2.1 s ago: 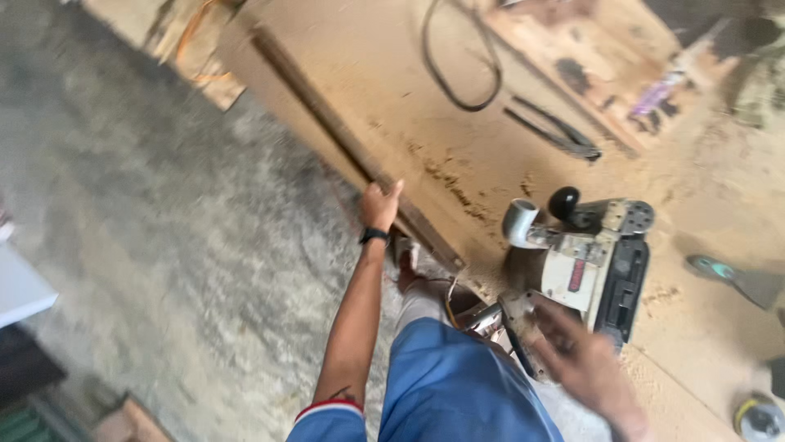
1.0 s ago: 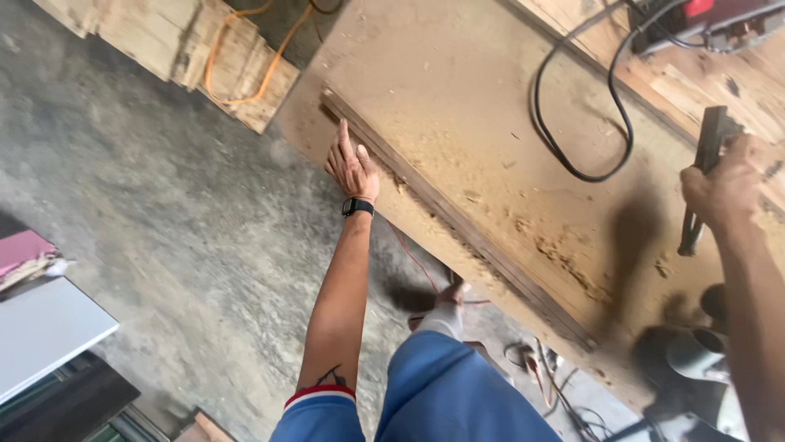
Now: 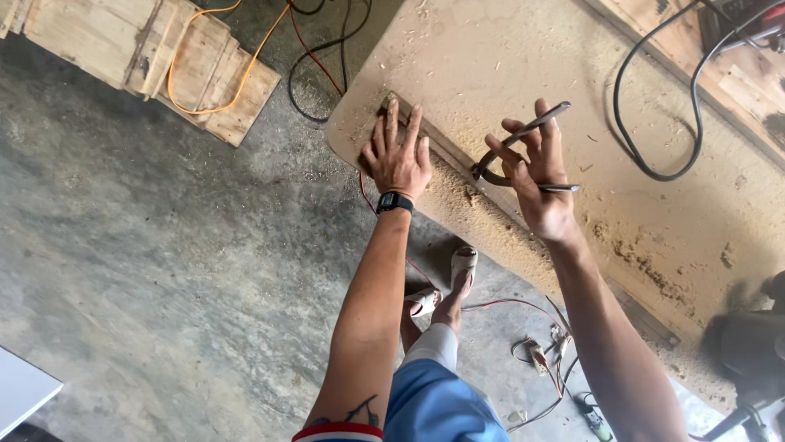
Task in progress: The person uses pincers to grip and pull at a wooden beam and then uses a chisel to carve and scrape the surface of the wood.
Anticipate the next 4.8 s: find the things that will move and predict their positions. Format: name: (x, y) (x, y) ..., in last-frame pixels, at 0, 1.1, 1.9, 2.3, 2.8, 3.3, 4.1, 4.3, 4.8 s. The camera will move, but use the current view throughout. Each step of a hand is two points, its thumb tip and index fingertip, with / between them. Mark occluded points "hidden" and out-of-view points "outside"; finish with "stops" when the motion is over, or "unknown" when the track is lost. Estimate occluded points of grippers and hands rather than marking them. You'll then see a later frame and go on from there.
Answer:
long dark wooden beam: (521, 216) (537, 231) (539, 222) (538, 228) (534, 230) (532, 219) (523, 214) stops
black metal pincers: (521, 160) (500, 154) (520, 132) (507, 188) (526, 208) (537, 236) (532, 139) (524, 141) (515, 141)
left hand: (424, 137)/(420, 107) (437, 125)/(436, 110) (445, 129)/(466, 93) (456, 127)/(462, 84) (462, 104)/(459, 79) (462, 100)/(457, 71) (456, 95)/(442, 72) stops
right hand: (515, 161)/(546, 102) (517, 135)/(491, 139) (526, 122)/(499, 145) (473, 200)/(488, 182) (490, 215)/(487, 213) (511, 248)/(516, 248) (512, 183)/(549, 84) (504, 182)/(548, 84) (464, 150)/(489, 129)

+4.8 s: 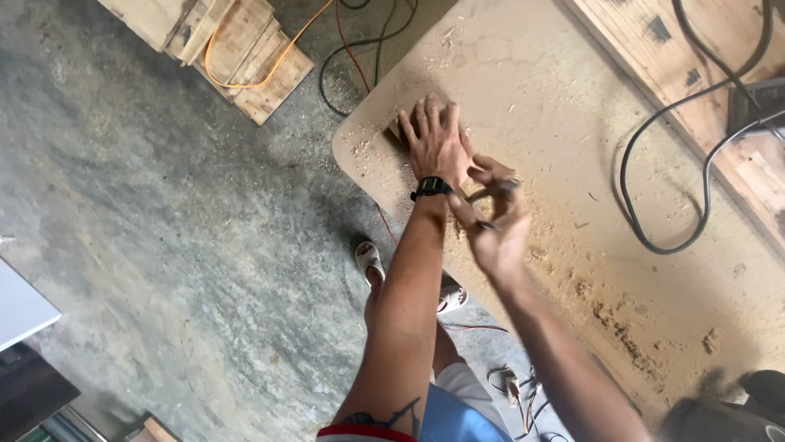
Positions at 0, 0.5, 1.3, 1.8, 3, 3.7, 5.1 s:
black metal pincers: (488, 204) (468, 246) (484, 260) (546, 241) (493, 199) (484, 256) (482, 263)
left hand: (463, 132)/(451, 108) (462, 132)/(454, 107) (461, 138)/(454, 108) (462, 132)/(452, 107) (460, 132)/(452, 108) (460, 140)/(454, 106) (463, 127)/(448, 86)
right hand: (445, 197)/(474, 182) (440, 258)/(441, 252) (486, 328)/(484, 313) (561, 276)/(585, 259) (492, 237)/(560, 145) (458, 313)/(482, 254) (476, 298)/(487, 281)

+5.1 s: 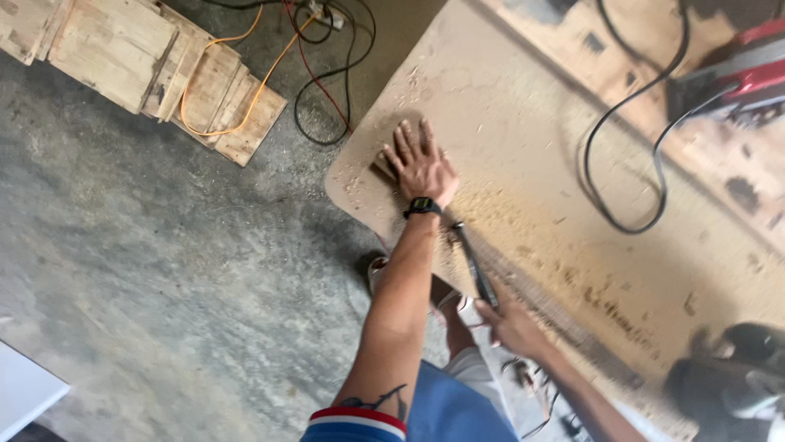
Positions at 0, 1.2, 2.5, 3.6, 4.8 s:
long dark wooden beam: (503, 269) (502, 267) (488, 254) (496, 267) (532, 301)
black metal pincers: (477, 270) (461, 269) (478, 253) (484, 256) (483, 338)
left hand: (440, 152)/(420, 119) (441, 156)/(421, 120) (440, 154)/(419, 118) (441, 154)/(422, 120) (451, 293)/(470, 290)
right hand: (478, 303)/(485, 285) (459, 298)/(450, 298) (491, 277)/(469, 263) (473, 263)/(471, 277) (494, 380)/(486, 359)

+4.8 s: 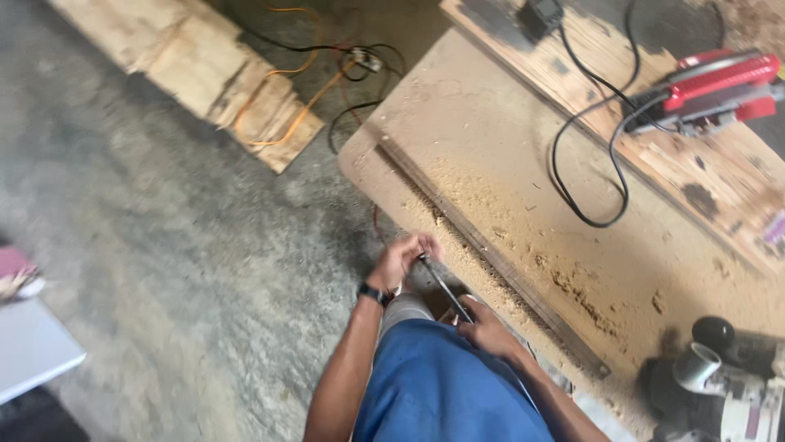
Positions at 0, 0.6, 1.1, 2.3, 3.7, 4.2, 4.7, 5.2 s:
long dark wooden beam: (487, 252) (487, 252) (471, 236) (478, 236) (483, 240) (478, 234) (487, 246) (487, 246)
black metal pincers: (449, 292) (478, 285) (471, 185) (429, 150) (458, 171) (432, 202) (452, 206) (432, 253)
left hand: (420, 235)/(437, 237) (388, 227)/(392, 227) (414, 165)/(410, 179) (404, 155)/(410, 175) (408, 124)/(403, 111) (407, 123)/(402, 115) (383, 163)/(388, 151) (416, 214)/(421, 192)
right hand: (454, 329)/(451, 312) (488, 327)/(465, 296) (476, 200)/(473, 180) (425, 170)/(439, 161) (453, 179)/(460, 183) (423, 198)/(430, 196) (464, 217)/(452, 217) (448, 255)/(430, 259)

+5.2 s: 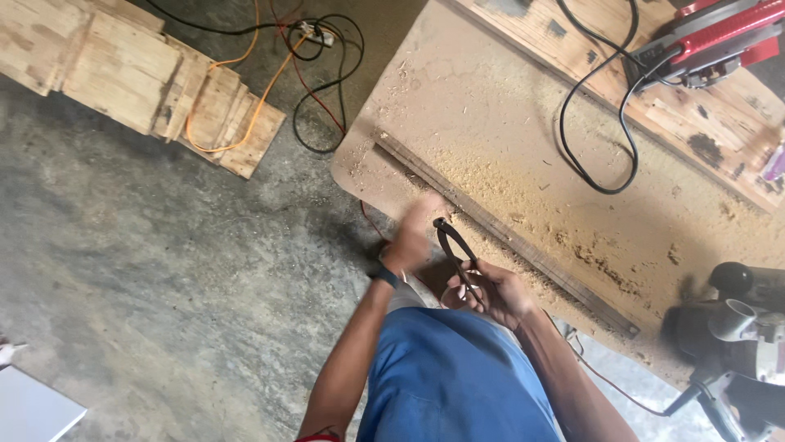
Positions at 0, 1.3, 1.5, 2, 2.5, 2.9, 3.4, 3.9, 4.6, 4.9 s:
long dark wooden beam: (504, 235) (493, 222) (490, 228) (501, 236) (498, 230) (507, 242) (498, 233) stops
black metal pincers: (462, 262) (426, 133) (414, 144) (396, 146) (378, 144) (408, 148) (391, 145) (394, 147) (412, 146) (420, 140)
left hand: (441, 227)/(440, 200) (402, 161)/(404, 131) (401, 161)/(403, 130) (399, 164)/(406, 137) (399, 175)/(408, 161) (401, 166)/(403, 137) (398, 161)/(404, 137) (396, 159)/(402, 136) (402, 124)/(404, 94) (398, 131)/(399, 91)
right hand: (480, 261)/(462, 267) (426, 158)/(447, 83) (416, 167)/(435, 98) (412, 158)/(400, 154) (372, 157)/(360, 129) (412, 173)/(415, 115) (395, 143)/(401, 128) (403, 147)/(411, 136) (420, 130)/(412, 141) (428, 118)/(422, 131)

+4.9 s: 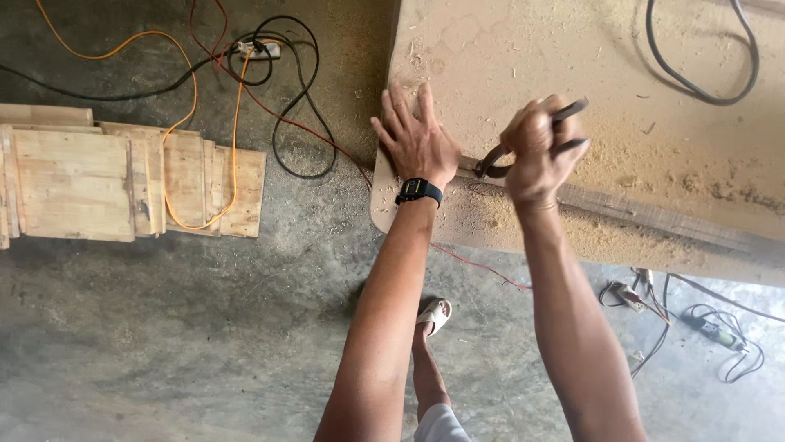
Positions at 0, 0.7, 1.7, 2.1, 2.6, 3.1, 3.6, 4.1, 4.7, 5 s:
long dark wooden beam: (597, 203) (617, 207) (602, 202) (599, 202) (605, 202) (619, 200) (625, 205) (633, 203) (598, 197) (588, 195)
black metal pincers: (530, 147) (558, 171) (531, 166) (516, 148) (525, 171) (535, 187) (583, 179) (600, 177) (581, 112) (545, 127)
left hand: (436, 131)/(420, 80) (434, 130)/(410, 87) (437, 131)/(409, 83) (438, 131)/(409, 83) (434, 133)/(414, 87) (425, 121)/(393, 83) (417, 120)/(391, 78) stops
right hand: (540, 111)/(520, 131) (574, 145)/(562, 153) (523, 200)/(549, 107) (523, 121)/(497, 127) (499, 158)/(495, 173) (520, 195)/(518, 206) (614, 219)/(583, 211) (624, 213)/(616, 205) (595, 147)/(536, 56) (565, 151)/(511, 60)

